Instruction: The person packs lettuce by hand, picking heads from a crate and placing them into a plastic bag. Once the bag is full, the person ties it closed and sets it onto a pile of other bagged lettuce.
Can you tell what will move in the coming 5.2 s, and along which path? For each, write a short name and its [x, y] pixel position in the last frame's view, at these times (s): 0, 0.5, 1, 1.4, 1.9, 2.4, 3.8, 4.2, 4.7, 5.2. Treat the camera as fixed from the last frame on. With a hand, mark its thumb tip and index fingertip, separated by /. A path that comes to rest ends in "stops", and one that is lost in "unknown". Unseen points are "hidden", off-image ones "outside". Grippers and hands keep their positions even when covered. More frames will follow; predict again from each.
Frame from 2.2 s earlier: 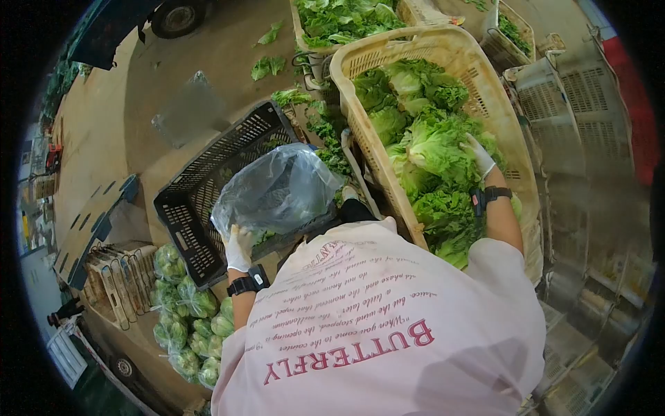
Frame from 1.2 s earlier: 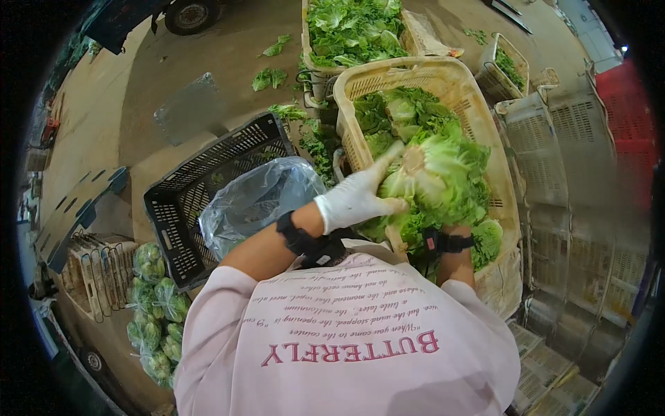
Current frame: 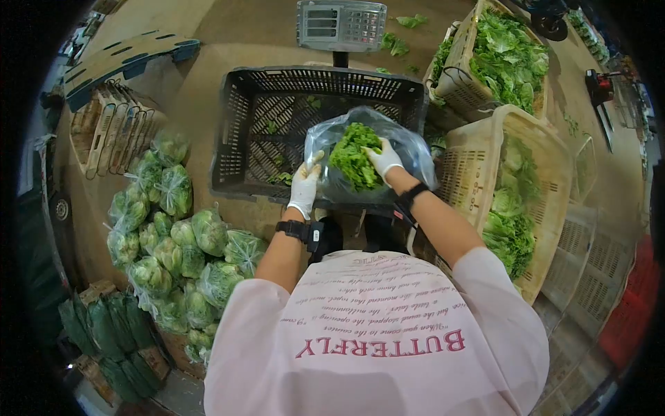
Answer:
clear plastic bag: [369, 158] [356, 149] [441, 202] [441, 202] [441, 202] [357, 151] [348, 141] stops
leafy lettuce head: [355, 154] [342, 148] [427, 206] [427, 206] [427, 206] hidden hidden hidden hidden hidden
leafy lettuce head: hidden hidden [489, 263] [514, 275] [527, 270] [340, 157] [357, 145] stops
large lettuce head: hidden hidden hidden hidden hidden hidden [475, 306] [474, 304] [502, 302] [511, 282]
left hand: [318, 163]/[321, 153] [295, 170]/[295, 160] [315, 153]/[294, 130] [369, 150]/[353, 117] [328, 148]/[291, 128] [292, 146]/[301, 145] [358, 139]/[341, 110] [337, 158]/[322, 135] [372, 145]/[364, 121] [498, 204]/[512, 176]
right hand: [360, 146]/[370, 137] [343, 157]/[347, 147] [481, 288]/[495, 250] [513, 291]/[526, 273] [527, 275]/[523, 259] [365, 144]/[344, 149] [487, 307]/[483, 301] [481, 312]/[480, 300] [508, 313]/[520, 291] [527, 288]/[526, 266]

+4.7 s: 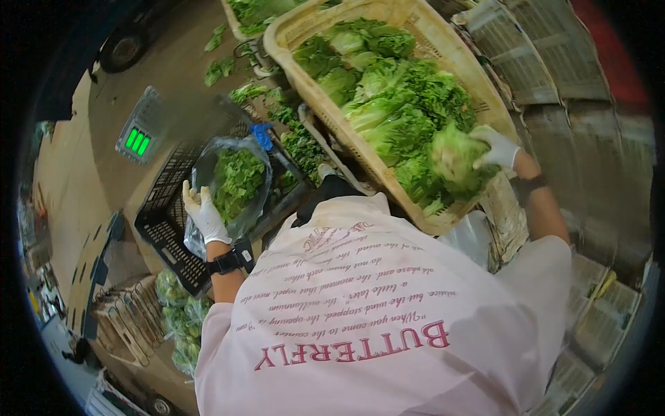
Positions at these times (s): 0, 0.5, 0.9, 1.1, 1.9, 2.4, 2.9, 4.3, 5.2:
large lettuce head: [459, 161] [437, 138] [425, 156] [430, 161] [370, 76] [381, 80] [316, 54] [329, 53] [329, 53]
long pale lettuce head: hidden hidden hidden hidden [444, 93] [444, 93] [418, 88] [435, 70] [345, 96]
left hand: [204, 185]/[187, 179] [283, 119]/[269, 87] [384, 128]/[385, 112] [367, 114]/[362, 109] [347, 51]/[339, 37] [358, 72]/[357, 73] [297, 35]/[308, 45] [378, 38]/[373, 28] [332, 49]/[350, 55]
right hand: [475, 165]/[468, 133] [458, 127]/[442, 108] [429, 142]/[409, 134] [434, 143]/[419, 135] [377, 68]/[380, 67] [410, 60]/[396, 66] [421, 55]/[432, 66] [445, 43]/[441, 43] outside

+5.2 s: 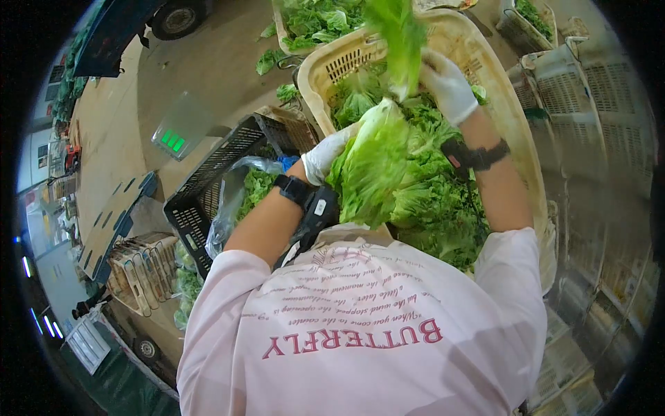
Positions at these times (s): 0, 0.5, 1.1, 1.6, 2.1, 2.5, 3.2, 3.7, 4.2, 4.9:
long pale lettuce head: [372, 161] [328, 144] [347, 135] [353, 162] [335, 181] [319, 191] [309, 181] [335, 171] [316, 179] [246, 233]
long green lettuce head: hidden hidden hidden hidden hidden hidden [478, 153] [481, 147] [524, 184] [210, 264]
loose lettuce leaf: hidden [375, 157] [345, 6] hidden hidden hidden hidden hidden hidden hidden
loose lettuce leaf: hidden hidden hidden [385, 140] [364, 16] hidden hidden hidden hidden hidden
left hand: [360, 121]/[382, 126] [334, 118]/[344, 99] [314, 117]/[340, 108] [326, 129]/[340, 116] [313, 136]/[346, 122] [298, 130]/[327, 126] [278, 135]/[320, 128] [301, 126]/[336, 123] [278, 154]/[328, 136] [202, 257]/[222, 212]
right hand: [409, 63]/[405, 56] [373, 102]/[363, 107] [367, 10]/[368, 25] [330, 112]/[338, 106] [357, 23]/[345, 21] [313, 148]/[294, 139] [487, 63]/[493, 65] [478, 132]/[494, 137] [544, 180]/[526, 135] [222, 233]/[219, 192]

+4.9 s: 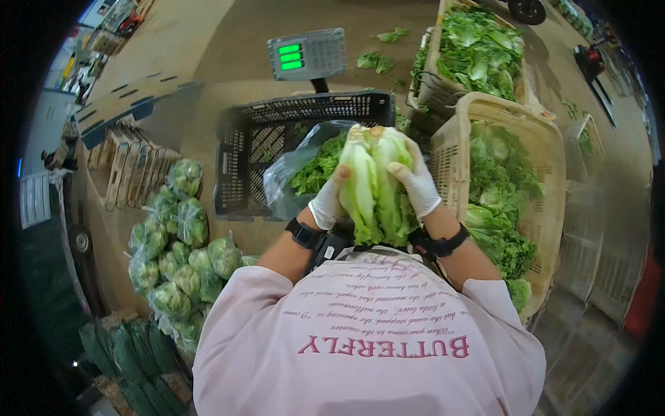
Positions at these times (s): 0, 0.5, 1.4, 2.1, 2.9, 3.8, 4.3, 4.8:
clear plastic bag: [303, 172] [303, 172] [315, 171] [336, 172] [341, 160] stops
long pale lettuce head: [361, 185] [270, 200] [309, 164] [341, 181] hidden hidden hidden hidden
long green lettuce head: [393, 185] [300, 188] [336, 156] [337, 154] hidden hidden hidden hidden
small lettuce head: hidden hidden hidden hidden hidden [514, 296] [515, 295] [527, 266]
left hand: [344, 173]/[370, 150] [251, 185]/[274, 172] [331, 171]/[339, 139] [337, 190]/[334, 176] [292, 165]/[292, 166] [363, 134]/[366, 137] [359, 141]/[361, 141] [340, 139]/[319, 114]
right hand: [390, 166]/[395, 131] [333, 155]/[357, 122] [367, 152]/[364, 153] [381, 187]/[381, 176] [417, 178]/[418, 173] [547, 276]/[544, 282] [529, 287]/[535, 287] [559, 272]/[556, 251]

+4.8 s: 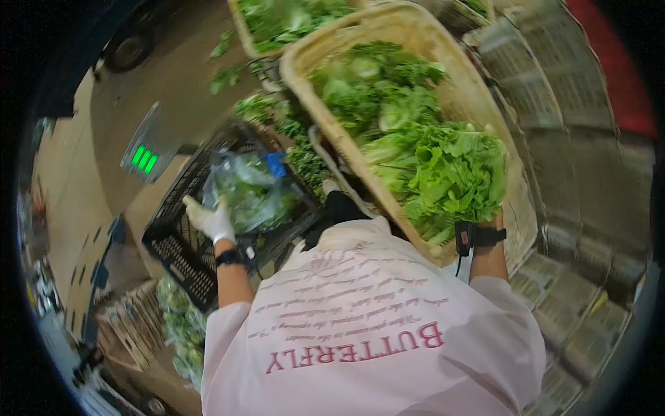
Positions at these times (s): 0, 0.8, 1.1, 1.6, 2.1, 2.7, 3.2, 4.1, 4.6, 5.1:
clear plastic bag: [247, 193] [234, 228] [218, 237] [210, 227] [210, 227] [211, 235] [194, 250] [187, 240] stops
small lettuce head: [460, 175] [215, 208] [232, 212] [238, 207] [238, 207] [239, 199] [217, 178] [218, 195] [233, 228] [224, 235]
small lettuce sprig: hidden hidden hidden hidden hidden hidden [189, 195] [185, 230] [178, 233] hidden
left hand: [220, 195]/[188, 193] [195, 248]/[199, 241] [196, 258]/[198, 248] [196, 259]/[200, 252] [200, 236]/[191, 229] [189, 239]/[195, 235] [182, 245]/[176, 229] [198, 234]/[184, 227] [186, 247]/[179, 236] [220, 259]/[205, 232]
right hand: [505, 153]/[486, 130] [233, 185]/[235, 186] [247, 185]/[251, 186] [258, 190]/[263, 175] [254, 210]/[253, 170] [253, 187]/[252, 172] [231, 185]/[230, 182] [230, 185]/[224, 189] [237, 232]/[236, 220] [218, 240]/[211, 227]

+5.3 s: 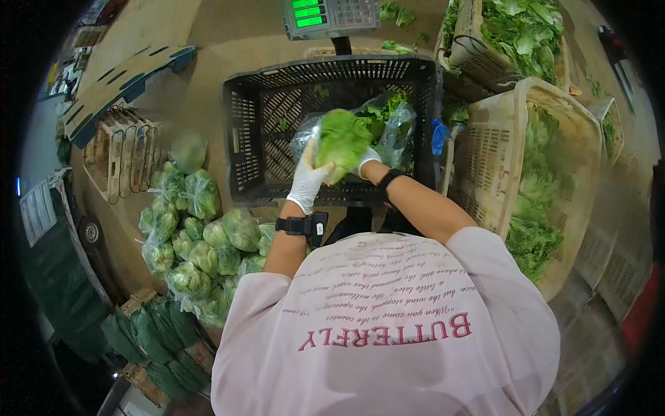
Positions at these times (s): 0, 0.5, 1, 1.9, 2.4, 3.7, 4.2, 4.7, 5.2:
clear plastic bag: [364, 135] [367, 147] [353, 150] [359, 176] [377, 164] [379, 169] [379, 169] [368, 189] [393, 190]
small lettuce head: [343, 144] [448, 78] hidden hidden hidden hidden hidden hidden hidden
left hand: [335, 164]/[322, 131] [320, 151]/[309, 132] [321, 166]/[297, 146] [287, 171]/[301, 169] [396, 153]/[390, 140] [322, 176]/[324, 163] [318, 171]/[299, 152] [258, 187]/[272, 184] [389, 227]/[390, 217]
right hand: [338, 157]/[342, 136] [455, 87]/[452, 83] [405, 128]/[422, 119] [431, 163]/[428, 163] [456, 160]/[446, 157] [565, 185]/[583, 180] [545, 171]/[569, 164] [465, 147]/[445, 138] [380, 244]/[356, 196]

